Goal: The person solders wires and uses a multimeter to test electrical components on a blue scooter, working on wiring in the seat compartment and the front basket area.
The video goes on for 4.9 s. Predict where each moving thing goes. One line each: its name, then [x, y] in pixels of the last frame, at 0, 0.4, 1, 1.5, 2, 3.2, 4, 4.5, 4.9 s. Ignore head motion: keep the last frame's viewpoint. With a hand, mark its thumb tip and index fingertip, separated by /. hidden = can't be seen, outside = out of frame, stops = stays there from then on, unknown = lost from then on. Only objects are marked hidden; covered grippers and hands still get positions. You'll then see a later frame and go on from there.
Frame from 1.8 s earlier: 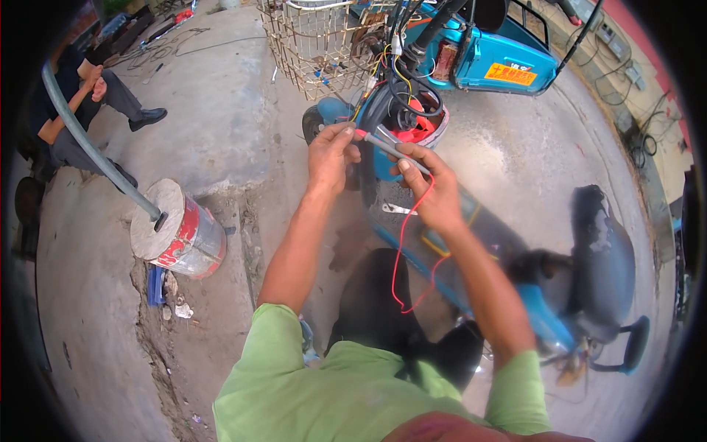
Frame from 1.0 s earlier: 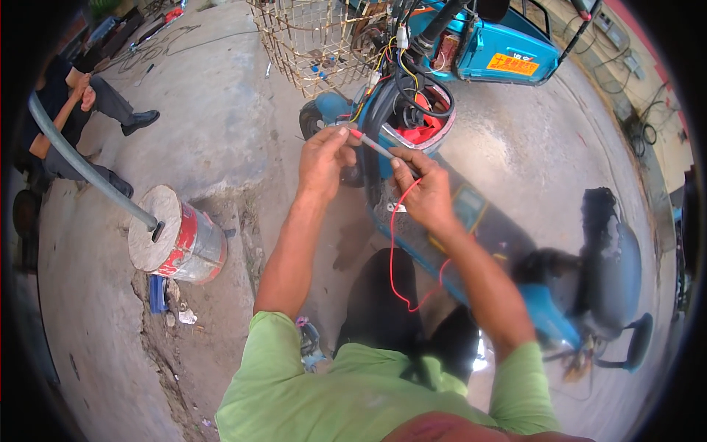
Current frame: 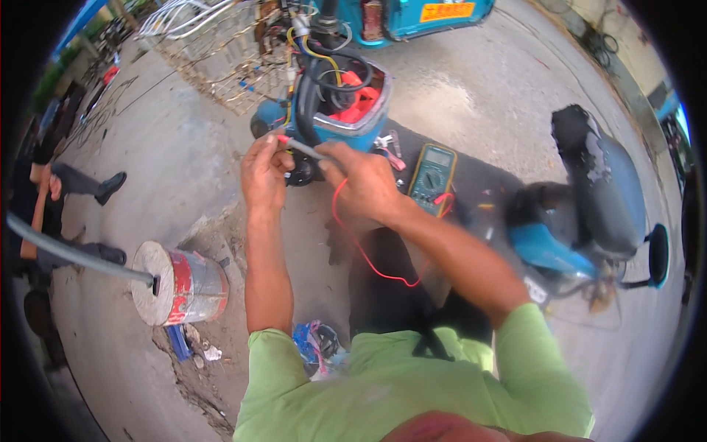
grey multimeter probe with red lead: [312, 152] [310, 153] [309, 147] [311, 142] [337, 105] [379, 42] [398, 42] [379, 30] [383, 29]
yellow and black wire harness with white connectors: [285, 124] [283, 119] [285, 112] [277, 122] [287, 88] [279, 83] [284, 106] [283, 113] [282, 118]
left hand: [269, 138]/[281, 133] [271, 137]/[281, 132] [272, 130]/[283, 126] [257, 129]/[266, 124] [286, 89]/[279, 81] [272, 73]/[281, 73] [253, 106]/[256, 96] [309, 60]/[312, 47] [337, 61]/[324, 46]
right hand: [324, 168]/[322, 150] [325, 166]/[321, 149] [324, 163]/[319, 142] [330, 157]/[323, 139] [352, 113]/[351, 98] [403, 51]/[398, 38] [430, 44]/[421, 38] [403, 27]/[394, 23] [402, 23]/[396, 20]

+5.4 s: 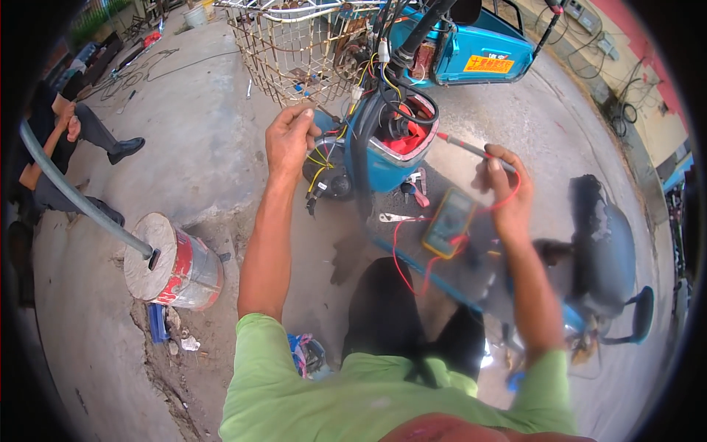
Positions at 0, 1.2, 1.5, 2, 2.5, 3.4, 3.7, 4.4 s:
grey multimeter probe with red lead: [475, 150] [478, 293] [467, 302] [483, 334] [445, 330] [477, 297] stops
left hand: [312, 112]/[317, 107] [273, 81]/[276, 92] [256, 88]/[260, 89] [276, 84]/[281, 96] [346, 201]/[346, 188] [378, 309]/[378, 292] [343, 339]/[343, 334] [338, 406]/[327, 405]
right hand: [493, 160]/[487, 149] [485, 301]/[480, 290] [476, 313]/[473, 302] [481, 328]/[478, 320] [449, 335]/[444, 326] [471, 300]/[469, 294] [482, 295]/[481, 289] [483, 290]/[481, 284]

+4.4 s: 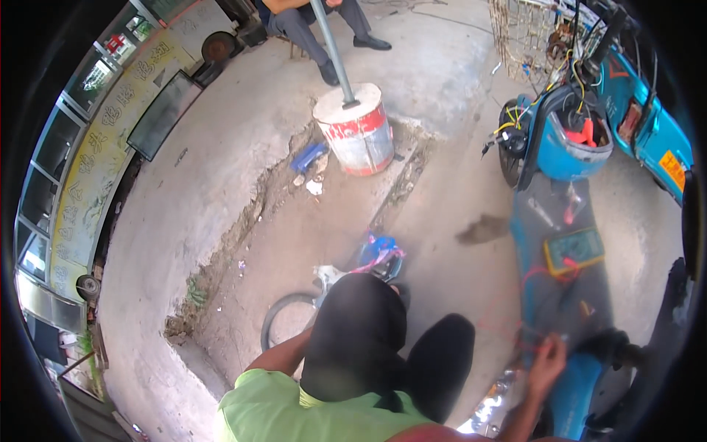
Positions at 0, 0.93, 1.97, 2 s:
left hand: [356, 316]/[349, 310] [529, 101]/[511, 78] [523, 78]/[520, 79] [521, 78]/[518, 79]

